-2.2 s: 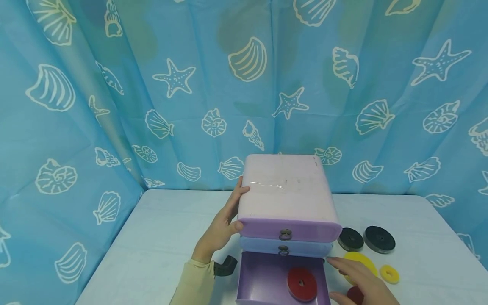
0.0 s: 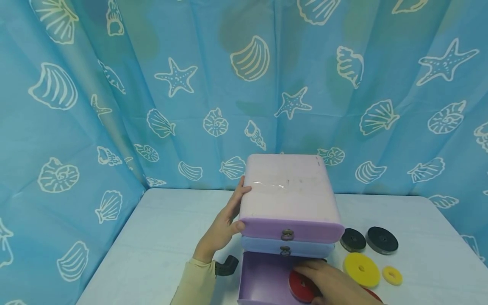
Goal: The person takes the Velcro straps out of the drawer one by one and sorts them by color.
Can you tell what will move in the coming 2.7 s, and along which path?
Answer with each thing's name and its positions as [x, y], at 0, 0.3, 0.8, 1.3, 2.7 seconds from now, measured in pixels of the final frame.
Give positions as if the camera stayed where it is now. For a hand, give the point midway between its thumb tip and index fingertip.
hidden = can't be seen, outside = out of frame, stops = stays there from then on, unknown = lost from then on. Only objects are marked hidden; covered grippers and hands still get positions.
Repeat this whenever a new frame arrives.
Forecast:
red Velcro strap roll: [304, 286] [303, 286] [300, 285] [301, 284] [337, 283]
right hand: [301, 283] [301, 284] [297, 280] [300, 275] [336, 278]

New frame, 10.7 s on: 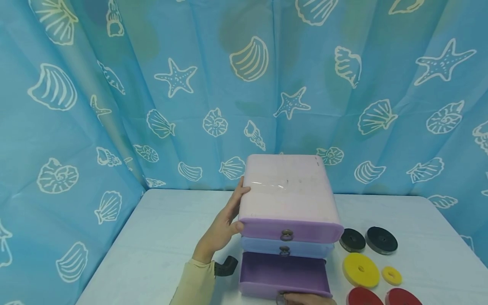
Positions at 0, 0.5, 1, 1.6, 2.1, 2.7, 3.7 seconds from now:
purple plastic drawer: [284, 276] [284, 273] [284, 268] [284, 263] stops
right hand: [287, 298] [286, 292] [284, 282] [283, 272] [284, 266] [288, 268] unknown

